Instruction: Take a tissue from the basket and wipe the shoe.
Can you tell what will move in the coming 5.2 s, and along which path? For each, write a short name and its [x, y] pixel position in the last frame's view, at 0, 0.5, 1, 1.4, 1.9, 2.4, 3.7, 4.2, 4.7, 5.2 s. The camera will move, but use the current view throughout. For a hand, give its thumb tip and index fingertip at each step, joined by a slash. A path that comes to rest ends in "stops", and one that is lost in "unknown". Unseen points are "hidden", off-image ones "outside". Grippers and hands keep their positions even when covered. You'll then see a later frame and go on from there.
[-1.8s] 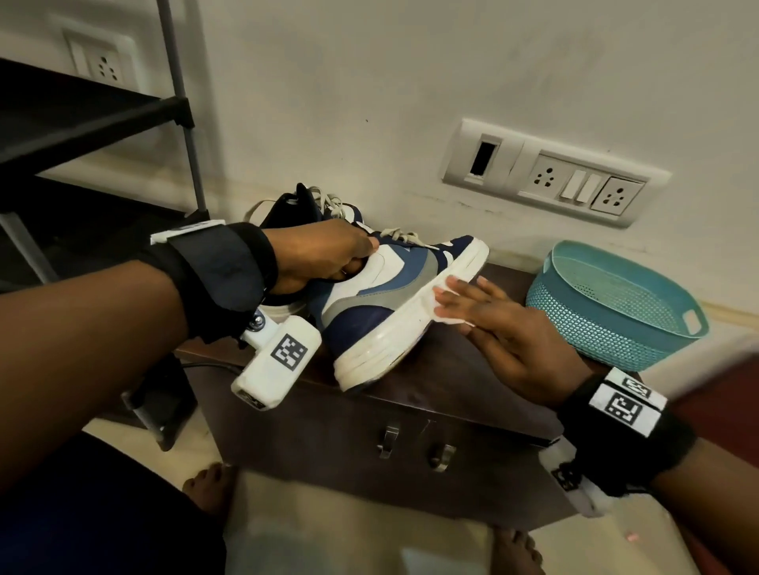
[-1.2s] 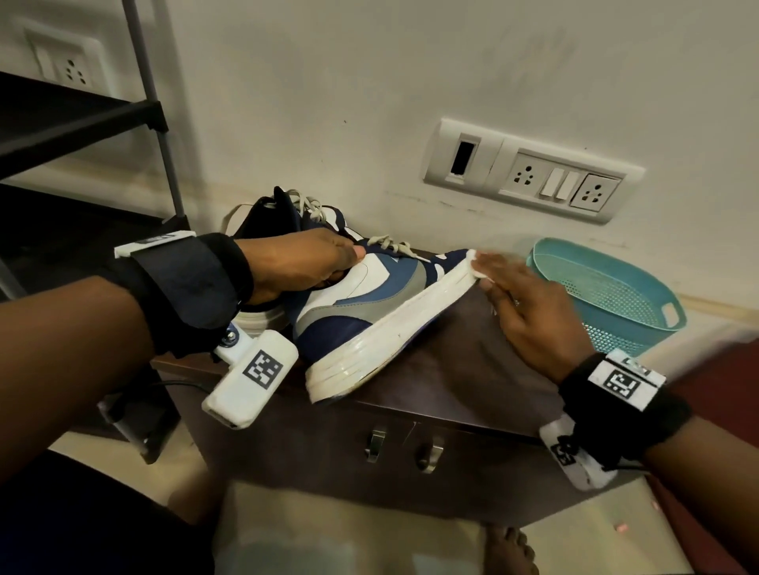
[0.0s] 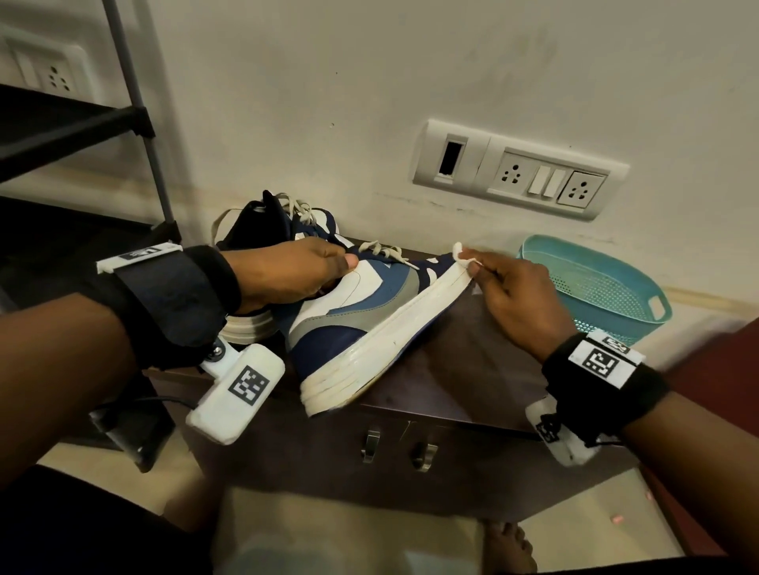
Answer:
blue and white sneaker: [370, 313] [371, 315] [358, 313] [353, 320] [368, 308] [358, 305] [367, 318] [366, 318] [360, 318] [370, 313]
white tissue: [463, 258] [489, 271] [374, 302] [360, 309] [313, 345] [358, 331] [460, 261] [453, 270] [439, 285] [480, 274]
left hand: [360, 255]/[353, 286] [365, 257]/[359, 283] [353, 255]/[339, 275] [348, 266]/[343, 276] [356, 263]/[348, 278] [360, 262]/[355, 271] [354, 263]/[365, 291] [355, 261]/[358, 293] [352, 257]/[348, 294] [365, 250]/[337, 270]
right hand: [474, 264]/[458, 252] [498, 250]/[480, 249] [396, 322]/[370, 289] [384, 291]/[352, 274] [329, 402]/[289, 391] [393, 358]/[350, 336] [484, 258]/[467, 242] [456, 282]/[447, 258] [457, 303]/[436, 280] [484, 278]/[470, 289]

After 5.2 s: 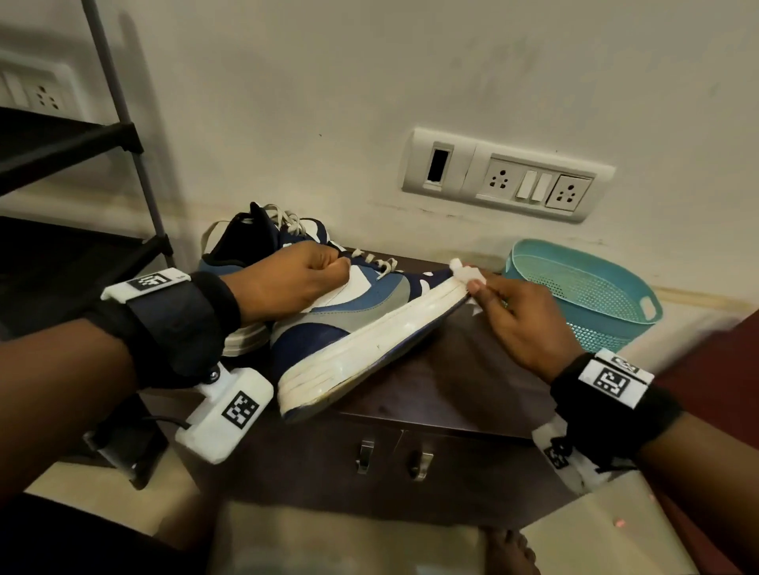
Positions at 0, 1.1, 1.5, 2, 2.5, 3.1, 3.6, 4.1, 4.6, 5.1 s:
blue and white sneaker: [358, 322] [364, 323] [370, 348] [365, 357] [366, 353] [362, 355] [357, 351] [361, 351] [357, 339] [355, 338]
white tissue: [468, 280] [470, 295] [549, 232] [438, 306] [442, 314] [472, 267] [434, 312] [517, 284] [435, 310] [410, 312]
left hand: [352, 259]/[324, 280] [377, 276]/[346, 294] [385, 326]/[350, 329] [386, 327]/[352, 329] [388, 327]/[351, 330] [385, 327]/[352, 331] [382, 321]/[362, 328] [382, 325]/[349, 330] [384, 307]/[332, 317] [374, 273]/[316, 289]
right hand: [473, 284]/[459, 295] [480, 287]/[468, 285] [571, 214]/[551, 251] [448, 313]/[440, 315] [429, 307]/[430, 308] [477, 252]/[479, 255] [427, 313]/[426, 319] [533, 262]/[519, 262] [439, 327]/[428, 304] [424, 334]/[406, 299]

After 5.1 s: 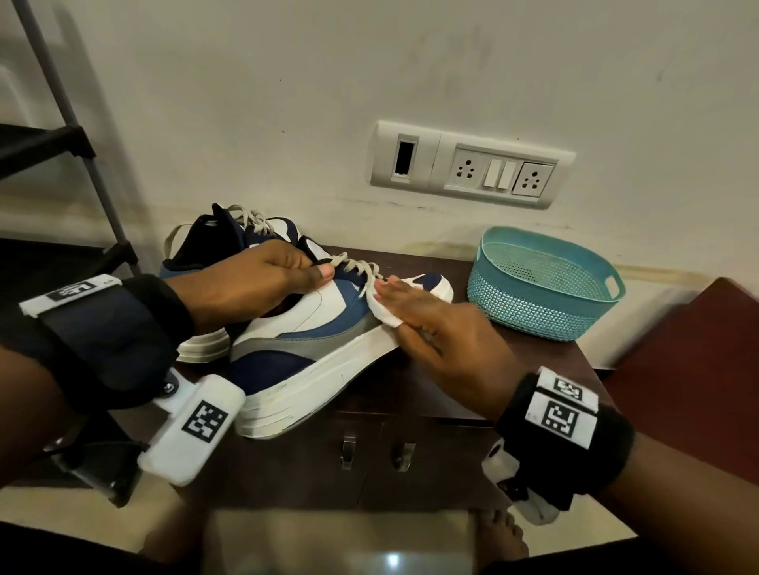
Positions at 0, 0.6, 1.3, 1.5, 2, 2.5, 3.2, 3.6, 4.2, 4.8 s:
blue and white sneaker: [326, 334] [327, 331] [321, 333] [320, 332] [320, 333] [319, 332] [314, 329] [299, 331] [316, 341] [325, 340]
white tissue: [382, 305] [477, 229] [394, 284] [398, 290] [415, 275] [368, 305] [375, 290] [341, 328] [348, 286] [306, 322]
left hand: [341, 268]/[283, 287] [338, 267]/[283, 286] [333, 269]/[279, 288] [338, 265]/[280, 290] [329, 270]/[275, 288] [324, 266]/[274, 286] [318, 257]/[273, 288] [326, 257]/[290, 304] [310, 261]/[289, 289] [323, 258]/[309, 286]
right hand: [396, 326]/[377, 292] [496, 211]/[485, 243] [417, 303]/[399, 280] [415, 276]/[395, 280] [423, 289]/[407, 267] [384, 339]/[365, 308] [388, 314]/[373, 285] [358, 304]/[336, 299] [349, 295]/[340, 271] [321, 355]/[298, 329]

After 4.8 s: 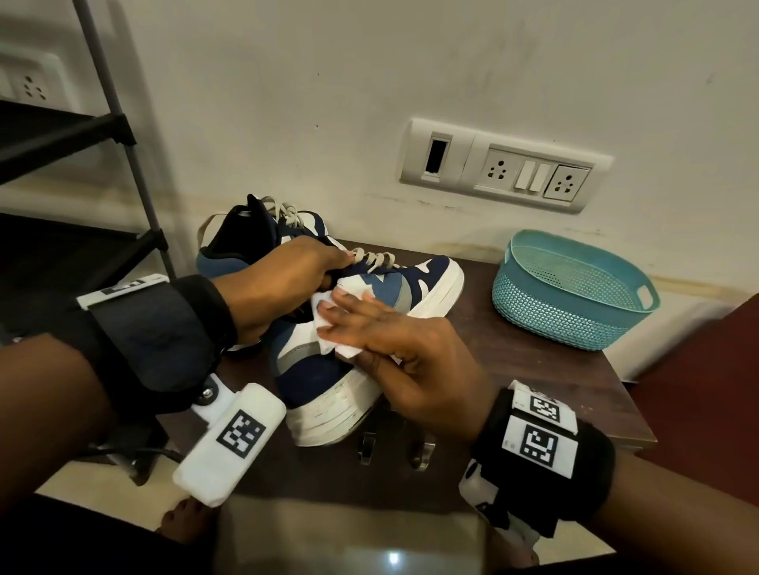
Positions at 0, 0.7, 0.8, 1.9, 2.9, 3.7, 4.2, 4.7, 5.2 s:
blue and white sneaker: [356, 334] [349, 335] [354, 316] [345, 309] [350, 323] [355, 321] [349, 314] [346, 314] [342, 308]
white tissue: [339, 315] [371, 294] [313, 343] [377, 342] [395, 271] [385, 300] [375, 328] [331, 375] [344, 345]
left hand: [357, 253]/[343, 280] [353, 253]/[336, 275] [347, 254]/[335, 275] [315, 249]/[313, 276] [324, 262]/[331, 281] [339, 274]/[331, 306] [333, 263]/[341, 283] [329, 262]/[311, 280] [329, 257]/[318, 291]
right hand: [353, 350]/[331, 322] [372, 320]/[365, 286] [332, 375]/[308, 342] [394, 368]/[369, 342] [398, 290]/[394, 263] [287, 415]/[267, 396] [393, 311]/[360, 310] [372, 394]/[326, 386] [380, 366]/[344, 347]

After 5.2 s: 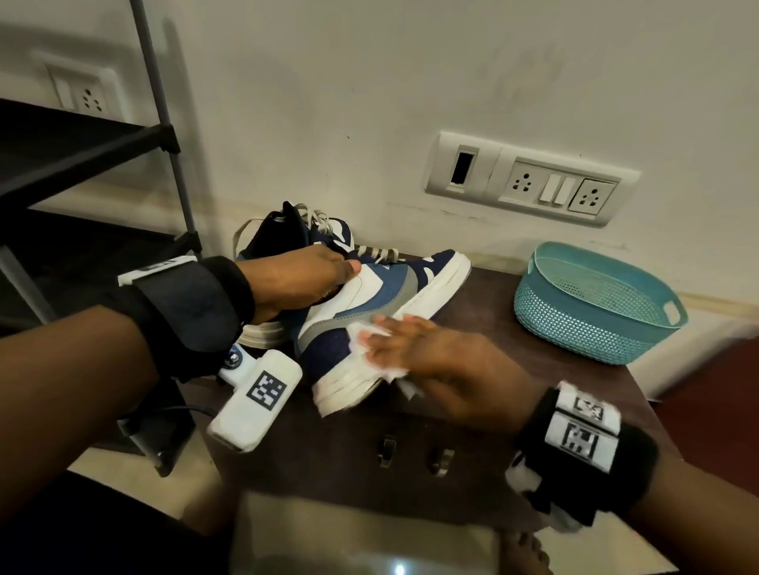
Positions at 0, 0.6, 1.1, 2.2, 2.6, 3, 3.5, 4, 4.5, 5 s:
blue and white sneaker: [370, 313] [374, 324] [371, 313] [416, 351] [439, 380] [439, 295] [427, 276] [433, 276] [458, 296] [447, 304]
white tissue: [372, 349] [404, 289] [360, 357] [523, 303] [547, 301] [552, 276] [472, 298] [467, 333] [507, 280] [458, 346]
left hand: [359, 263]/[348, 295] [376, 265]/[362, 294] [361, 265]/[346, 298] [421, 335]/[401, 350] [434, 425]/[391, 393] [440, 238]/[428, 278] [420, 228]/[430, 242] [434, 230]/[443, 243] [454, 246]/[463, 268] [449, 266]/[453, 289]
right hand: [406, 370]/[372, 350] [412, 309]/[397, 282] [387, 380]/[355, 353] [536, 283]/[509, 277] [558, 293]/[534, 280] [557, 259]/[562, 247] [488, 307]/[458, 275] [490, 339]/[454, 316] [494, 281]/[486, 275] [482, 348]/[448, 358]

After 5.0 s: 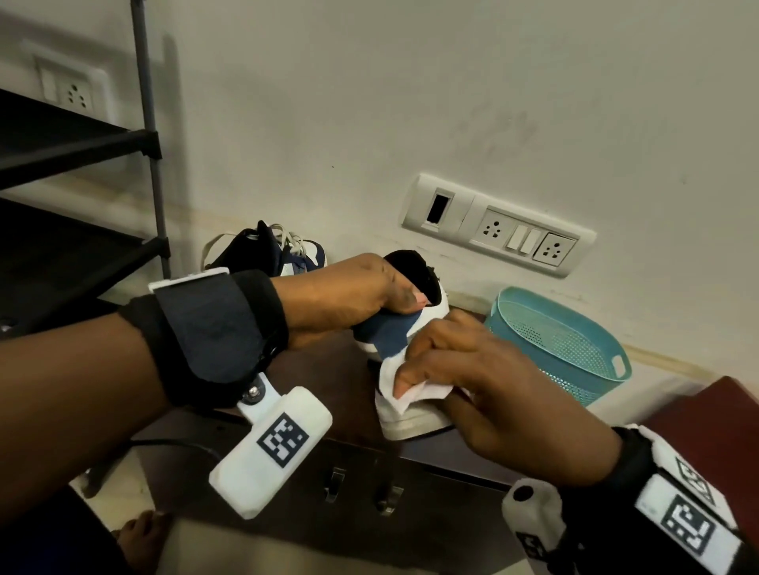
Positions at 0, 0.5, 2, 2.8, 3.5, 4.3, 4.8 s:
blue and white sneaker: [406, 338] [416, 338] [416, 326] [467, 402] [480, 387] [472, 387] [472, 394]
white tissue: [409, 382] [457, 359] [504, 311] [537, 425] [492, 426] [478, 434] [505, 420]
left hand: [410, 302]/[412, 324] [415, 297]/[420, 316] [419, 257]/[419, 279] [529, 398]/[515, 399] [518, 387]/[506, 409] [534, 391]/[521, 402] [519, 380]/[507, 403]
right hand: [433, 386]/[397, 393] [474, 356]/[447, 361] [532, 292]/[518, 282] [534, 423]/[512, 404] [488, 445]/[510, 408] [493, 437]/[482, 424] [528, 422]/[516, 405]

